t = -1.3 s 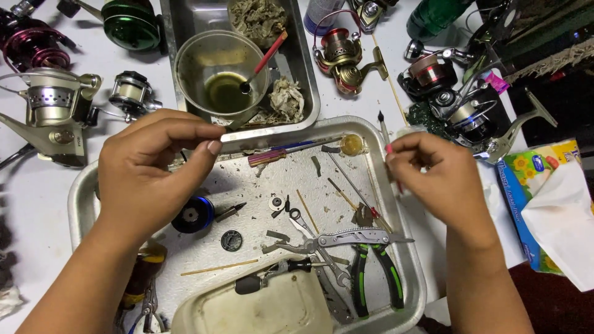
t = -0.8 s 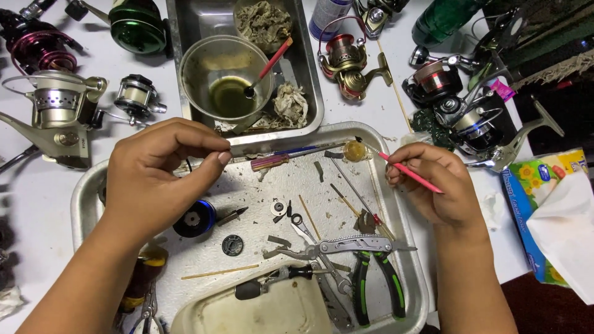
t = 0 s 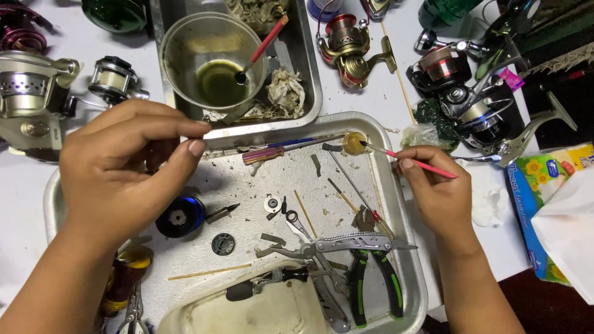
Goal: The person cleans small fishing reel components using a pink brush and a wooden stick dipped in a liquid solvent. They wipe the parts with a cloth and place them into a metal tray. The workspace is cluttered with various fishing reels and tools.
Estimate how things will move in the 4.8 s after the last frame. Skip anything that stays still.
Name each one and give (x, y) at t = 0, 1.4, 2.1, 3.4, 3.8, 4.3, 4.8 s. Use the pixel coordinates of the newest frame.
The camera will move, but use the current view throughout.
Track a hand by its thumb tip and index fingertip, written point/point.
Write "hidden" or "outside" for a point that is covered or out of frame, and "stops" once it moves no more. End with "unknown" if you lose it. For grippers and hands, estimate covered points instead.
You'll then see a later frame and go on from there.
pink-handled brush: (408, 161) (394, 140) (393, 140) (470, 170) (480, 148) (423, 130) (419, 135)
left hand: (199, 136)/(202, 132) (211, 147)/(211, 143) (208, 145)/(215, 136) (315, 173)/(312, 157) (283, 185)/(295, 171) (209, 250)/(215, 241) (173, 296)/(177, 276)
right hand: (404, 162)/(399, 156) (386, 138)/(383, 136) (387, 137)/(385, 137) (475, 177)/(471, 158) (486, 152)/(486, 139) (418, 129)/(421, 123) (445, 133)/(437, 126)

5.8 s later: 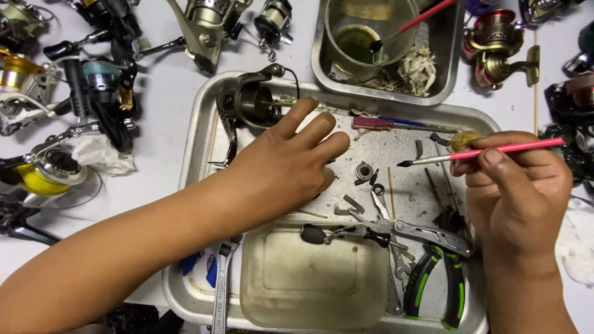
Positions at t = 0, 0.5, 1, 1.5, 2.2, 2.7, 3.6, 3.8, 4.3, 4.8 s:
pink-handled brush: (483, 152) (488, 155) (546, 177) (491, 187) (472, 194) (470, 192) (463, 189) (460, 189) (453, 190) (467, 183)
small black gear disc: (334, 179) (368, 164) (410, 146) (403, 154) (401, 158) (401, 160) (398, 167) stops
left hand: (315, 175)/(304, 183) (311, 166)/(312, 176) (409, 136)/(396, 137) (398, 145)/(384, 152) (396, 148)/(377, 156) (395, 150)/(376, 158) (392, 155)/(373, 165) stops
right hand: (485, 156)/(480, 145) (491, 158)/(486, 147) (550, 182)/(557, 170) (471, 177)/(474, 174) (450, 180)/(449, 177) (447, 177)/(454, 176) (437, 174)/(445, 176) (440, 178)/(442, 177) (436, 181)/(429, 181) (447, 179)/(440, 175)

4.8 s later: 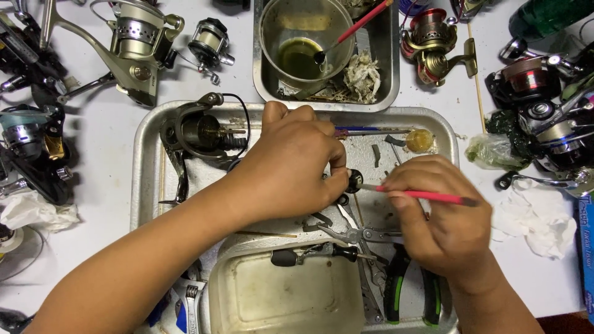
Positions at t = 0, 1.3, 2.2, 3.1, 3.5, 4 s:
pink-handled brush: (416, 194) (408, 203) (442, 186) (411, 204) (411, 198) (413, 192)
left hand: (345, 174)/(326, 181) (343, 172)/(326, 180) (342, 171)/(331, 176) (347, 169)/(337, 172) stops
right hand: (397, 192)/(391, 188) (389, 199)/(386, 190) (420, 180)/(418, 180) (392, 199)/(392, 190) (393, 195)/(392, 186) (394, 187)/(394, 182)

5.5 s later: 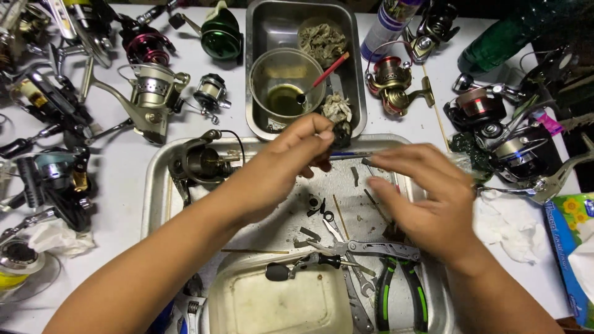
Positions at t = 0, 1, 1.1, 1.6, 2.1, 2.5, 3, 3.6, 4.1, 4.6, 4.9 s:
small black gear disc: (340, 135) (320, 155) (322, 163) (320, 168) (320, 175) (320, 181) (319, 180) (318, 177) (320, 176) (319, 182) (317, 188)
tiny metal clip: hidden (364, 154) (354, 164) (354, 164) (331, 172) hidden hidden hidden hidden hidden hidden
left hand: (329, 134)/(331, 149) (304, 150)/(305, 158) (308, 158)/(307, 165) (310, 166)/(304, 172) (312, 175)/(301, 183) (310, 184)/(301, 191) (308, 185)/(306, 191) (307, 181)/(302, 187) (308, 180)/(301, 187) (307, 185)/(302, 192) (310, 188)/(296, 196)
right hand: (368, 182)/(373, 162) (363, 155)/(368, 148) (349, 168)/(357, 159) (354, 169)/(358, 161) (339, 176)/(333, 173) (329, 188)/(324, 181) (322, 192)/(320, 181) (331, 186)/(327, 170) (338, 176)/(350, 155) (331, 193)/(329, 175) (330, 200)/(323, 188)

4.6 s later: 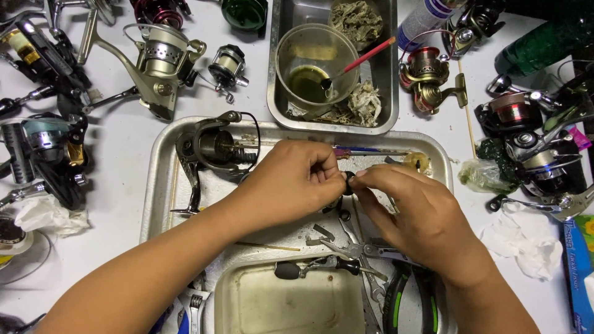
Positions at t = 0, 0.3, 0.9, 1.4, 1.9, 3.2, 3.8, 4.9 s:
small black gear disc: (348, 183) (347, 190) (345, 190) (343, 190) (347, 191) (347, 180) (304, 177) hidden
left hand: (334, 184)/(327, 191) (336, 187)/(320, 195) (329, 194)/(325, 199) (331, 180)/(316, 189) (332, 183)/(318, 194) (334, 172)/(331, 186) (288, 91)/(294, 86) (325, 145)/(347, 130)
right hand: (359, 196)/(364, 177) (360, 204)/(363, 194) (354, 275)/(331, 188) (370, 195)/(367, 178) (354, 191)/(352, 187) (348, 196)/(351, 161) (310, 188)/(306, 164) (341, 197)/(336, 188)

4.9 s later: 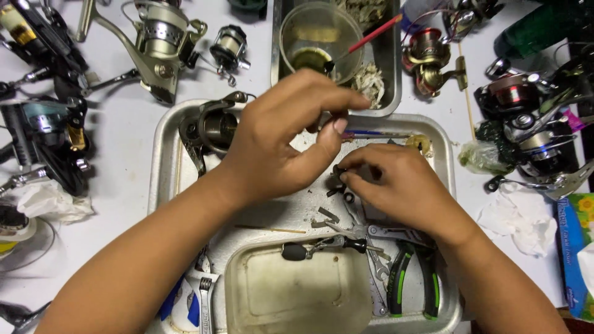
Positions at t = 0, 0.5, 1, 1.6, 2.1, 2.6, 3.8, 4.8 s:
metal ring washer: (340, 172) (376, 152) (368, 150) (370, 150) (378, 148) (379, 151) (359, 147) outside
short wooden stick: (365, 200) (365, 200) (365, 200) (365, 200) (365, 200) (365, 200) (360, 184) outside
left hand: (341, 118)/(362, 102) (376, 171)/(385, 139) (366, 161)/(373, 140) (371, 162)/(372, 151) (327, 202)/(327, 204) (362, 181)/(349, 183) (351, 144)/(366, 136) outside
right hand: (347, 178)/(342, 169) (385, 156)/(371, 144) (375, 163)/(364, 150) (372, 157)/(368, 143) (386, 152)/(381, 134) (388, 152)/(383, 137) (364, 191)/(376, 210) outside

